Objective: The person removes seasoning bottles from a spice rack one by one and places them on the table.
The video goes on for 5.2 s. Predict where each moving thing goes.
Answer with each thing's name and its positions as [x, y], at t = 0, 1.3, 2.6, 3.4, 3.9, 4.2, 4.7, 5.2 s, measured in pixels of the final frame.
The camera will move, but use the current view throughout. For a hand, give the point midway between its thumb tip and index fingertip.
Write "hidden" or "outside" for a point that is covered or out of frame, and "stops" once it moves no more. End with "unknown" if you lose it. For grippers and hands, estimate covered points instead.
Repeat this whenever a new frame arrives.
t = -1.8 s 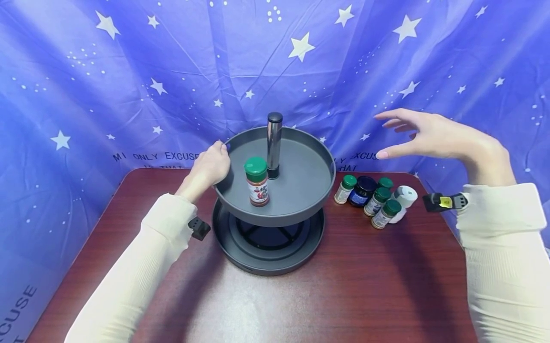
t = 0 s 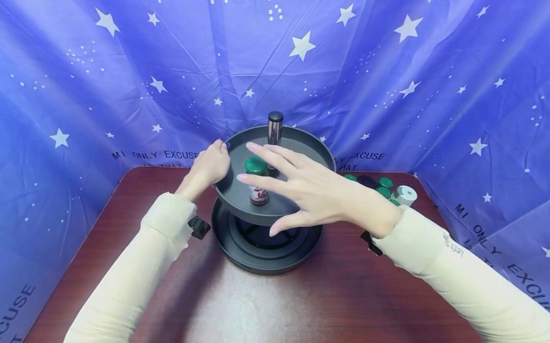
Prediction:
green-capped seasoning bottle with red and white label: [257, 182] [257, 181] [302, 152] [347, 129] [363, 133] [373, 138] [388, 142] [399, 154]
right hand: [263, 208] [260, 184] [303, 146] [348, 120] [365, 127] [373, 131] [391, 137] [409, 150]

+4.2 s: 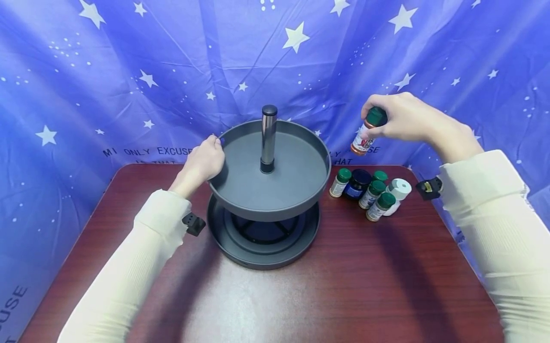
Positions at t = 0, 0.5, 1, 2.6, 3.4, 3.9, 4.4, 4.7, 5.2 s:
green-capped seasoning bottle with red and white label: [368, 131] [383, 135] [394, 148] hidden [406, 204] [401, 210] [396, 214] stops
right hand: [368, 125] [386, 131] [403, 144] unknown

